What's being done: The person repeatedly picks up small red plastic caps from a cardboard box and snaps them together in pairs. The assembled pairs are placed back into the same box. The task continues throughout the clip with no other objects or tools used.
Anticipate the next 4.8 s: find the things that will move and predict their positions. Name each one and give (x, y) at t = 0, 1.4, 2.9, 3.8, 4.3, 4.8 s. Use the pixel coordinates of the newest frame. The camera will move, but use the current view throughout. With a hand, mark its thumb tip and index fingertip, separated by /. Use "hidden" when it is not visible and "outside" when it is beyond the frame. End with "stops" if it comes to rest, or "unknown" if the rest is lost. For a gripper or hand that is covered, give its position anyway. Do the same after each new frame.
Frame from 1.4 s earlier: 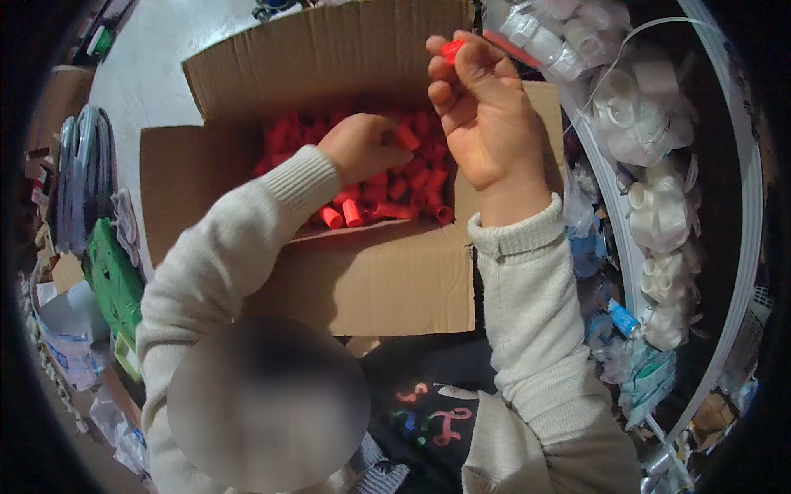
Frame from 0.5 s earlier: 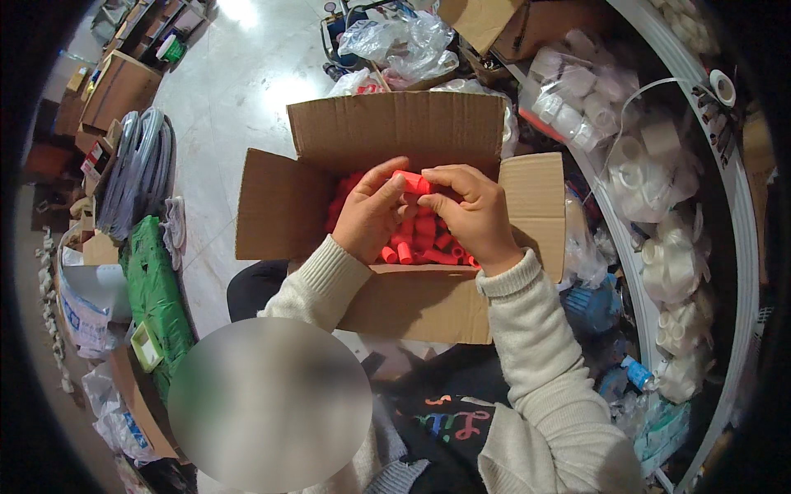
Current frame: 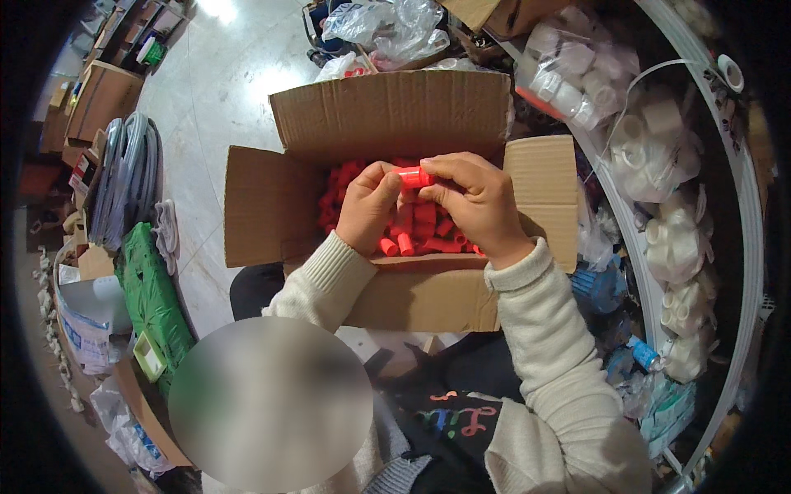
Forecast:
red plastic threaded cap: (426, 177) (424, 171) (420, 173) (421, 161) hidden hidden
left hand: (397, 173)/(403, 180) (402, 180)/(401, 157) (399, 179)/(401, 161) (398, 171)/(403, 156) (360, 176)/(354, 163) (448, 195)/(446, 193)
right hand: (428, 191)/(429, 168) (425, 178)/(428, 162) (414, 188)/(432, 167) (426, 164)/(435, 152) (560, 115)/(530, 105) (572, 119)/(531, 109)

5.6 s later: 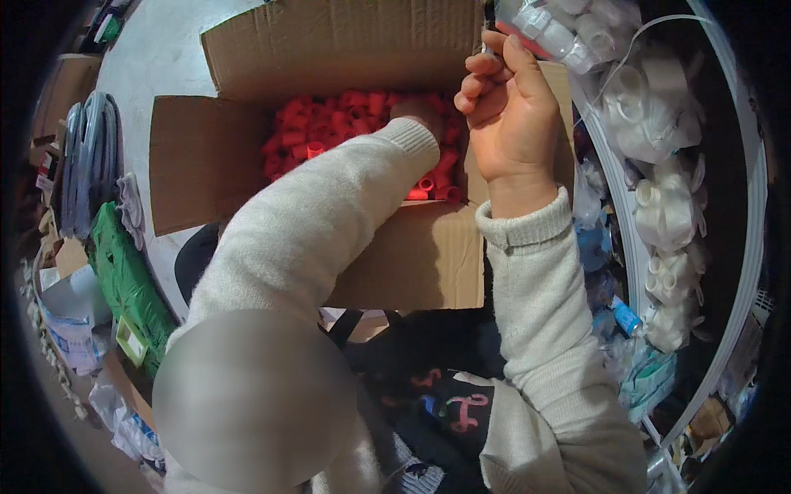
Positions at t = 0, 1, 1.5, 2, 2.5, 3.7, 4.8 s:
red plastic threaded cap: hidden (455, 62) (473, 36) (514, 37) (509, 37) (477, 36) (401, 79)
handful of red plastic caps: hidden (453, 88) (491, 71) (507, 73) (512, 77) (493, 77) (440, 89)
left hand: (431, 132)/(431, 126) (420, 70)/(417, 50) (460, 355)/(467, 339) (412, 168)/(411, 149) (432, 149)/(436, 139) (385, 130)/(382, 125) (348, 133)/(357, 108)
right hand: (516, 41)/(491, 41) (473, 52)/(450, 46) (503, 32)/(490, 15) (530, 35)/(506, 24) (525, 37)/(515, 32) (499, 32)/(483, 31) (399, 92)/(402, 72)

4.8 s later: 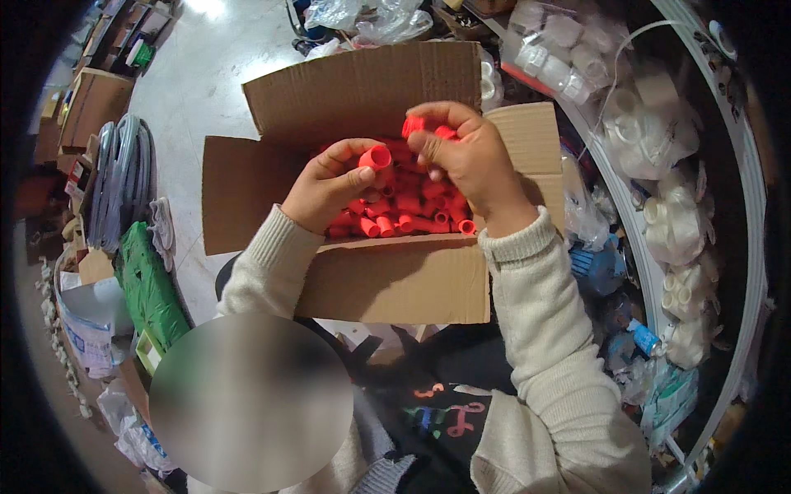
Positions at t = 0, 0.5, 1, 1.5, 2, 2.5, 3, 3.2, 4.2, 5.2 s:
red plastic threaded cap: (414, 126) (390, 165) (387, 164) (400, 138) (374, 166) (382, 163) (384, 169) (389, 163) stops
handful of red plastic caps: (445, 133) (418, 162) (415, 161) (431, 141) hidden hidden hidden hidden (418, 166) (415, 170)
left hand: (374, 171)/(381, 151) (369, 170)/(378, 158) (370, 170)/(376, 151) (366, 168)/(371, 145) (364, 155)/(369, 134) (377, 171)/(379, 154) (376, 166)/(387, 163) (378, 167)/(382, 153) (373, 163)/(375, 154) (372, 163)/(378, 156)
right hand: (412, 137)/(415, 121) (393, 176)/(392, 156) (389, 172)/(389, 152) (404, 152)/(404, 131) (380, 178)/(377, 159) (392, 173)/(391, 156) (389, 180)/(389, 162) (388, 171)/(394, 158) (382, 173)/(395, 152) (387, 178)/(395, 157)

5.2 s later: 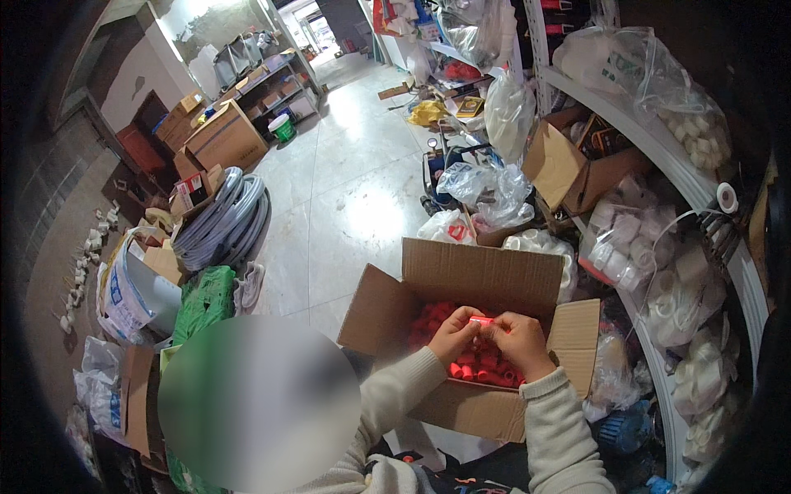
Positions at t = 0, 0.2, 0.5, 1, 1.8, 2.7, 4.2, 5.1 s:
handful of red plastic caps: (505, 331) (505, 332) (502, 332) hidden hidden hidden (551, 319) hidden
red plastic threaded cap: hidden hidden hidden hidden (548, 304) (554, 286) (544, 288) (529, 293)
left hand: (477, 321)/(481, 318) (475, 321)/(479, 318) (477, 320)/(480, 318) (477, 326)/(479, 323) (451, 326)/(443, 313) (480, 318)/(482, 314) (444, 313)/(443, 313) (480, 332)/(482, 321)
right hand: (485, 333)/(493, 321) (481, 331)/(489, 320) (482, 331)/(491, 323) (486, 335)/(489, 326) (545, 305)/(548, 288) (550, 281)/(551, 275) (543, 292)/(542, 286) (529, 296)/(529, 290)

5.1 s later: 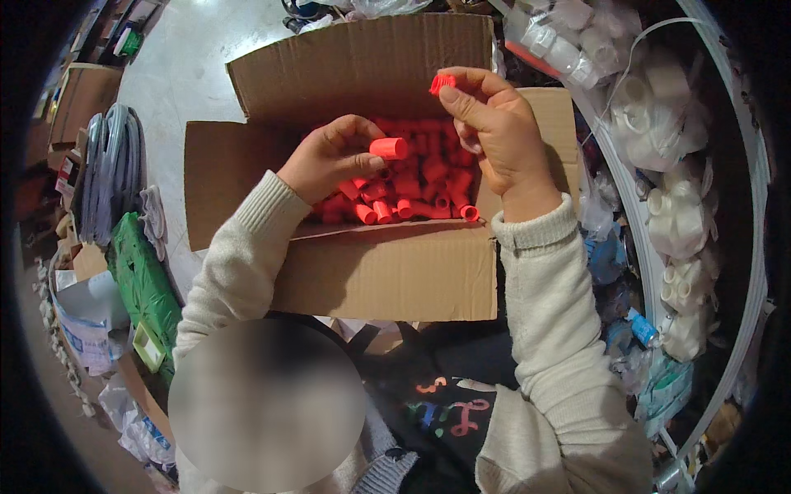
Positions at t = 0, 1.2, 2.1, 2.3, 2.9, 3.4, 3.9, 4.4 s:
red plastic tube fitting: (389, 148) (379, 137) (384, 127) (390, 125) (389, 130) (388, 131) (381, 133) (381, 134)
red plastic threaded cap: (442, 84) (398, 135) (405, 126) (410, 124) (408, 130) (407, 132) (396, 135) (401, 134)
left hand: (378, 160)/(378, 141) (358, 126)/(373, 140) (376, 144)/(372, 116) (379, 142)/(377, 116) (378, 139)/(382, 115) (377, 138)/(382, 116) (375, 142)/(382, 122) (368, 136)/(376, 121)
right hand: (443, 90)/(441, 80) (411, 147)/(398, 122) (391, 140)/(402, 113) (393, 132)/(411, 118) (402, 147)/(418, 125) (397, 136)/(415, 117) (385, 138)/(404, 125) (402, 148)/(407, 128)

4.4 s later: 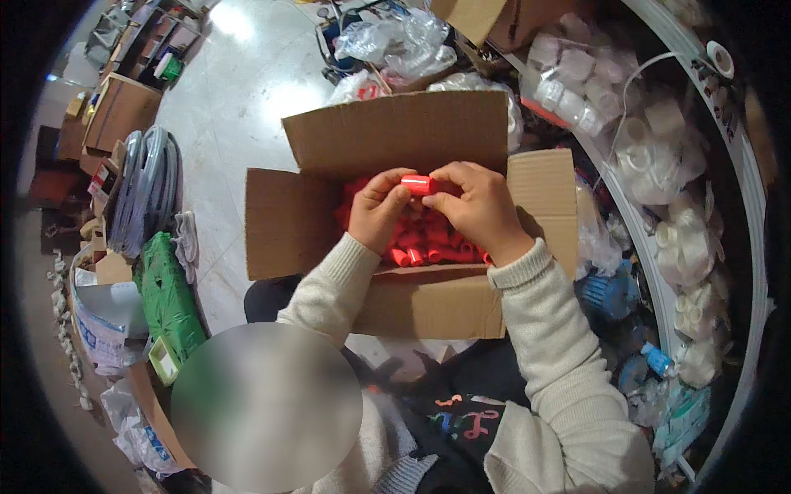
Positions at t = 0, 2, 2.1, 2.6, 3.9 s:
handful of red plastic caps: hidden (488, 180) (506, 163) (519, 150) hidden
red plastic threaded cap: hidden (483, 161) (502, 145) (519, 134) (433, 179)
left hand: (405, 186)/(411, 174) (451, 137)/(446, 131) (445, 152)/(442, 147) (463, 202)/(460, 202) (410, 182)/(418, 169)
right hand: (432, 197)/(437, 181) (486, 124)/(462, 133) (510, 123)/(489, 124) (520, 130)/(512, 111) (438, 171)/(430, 166)

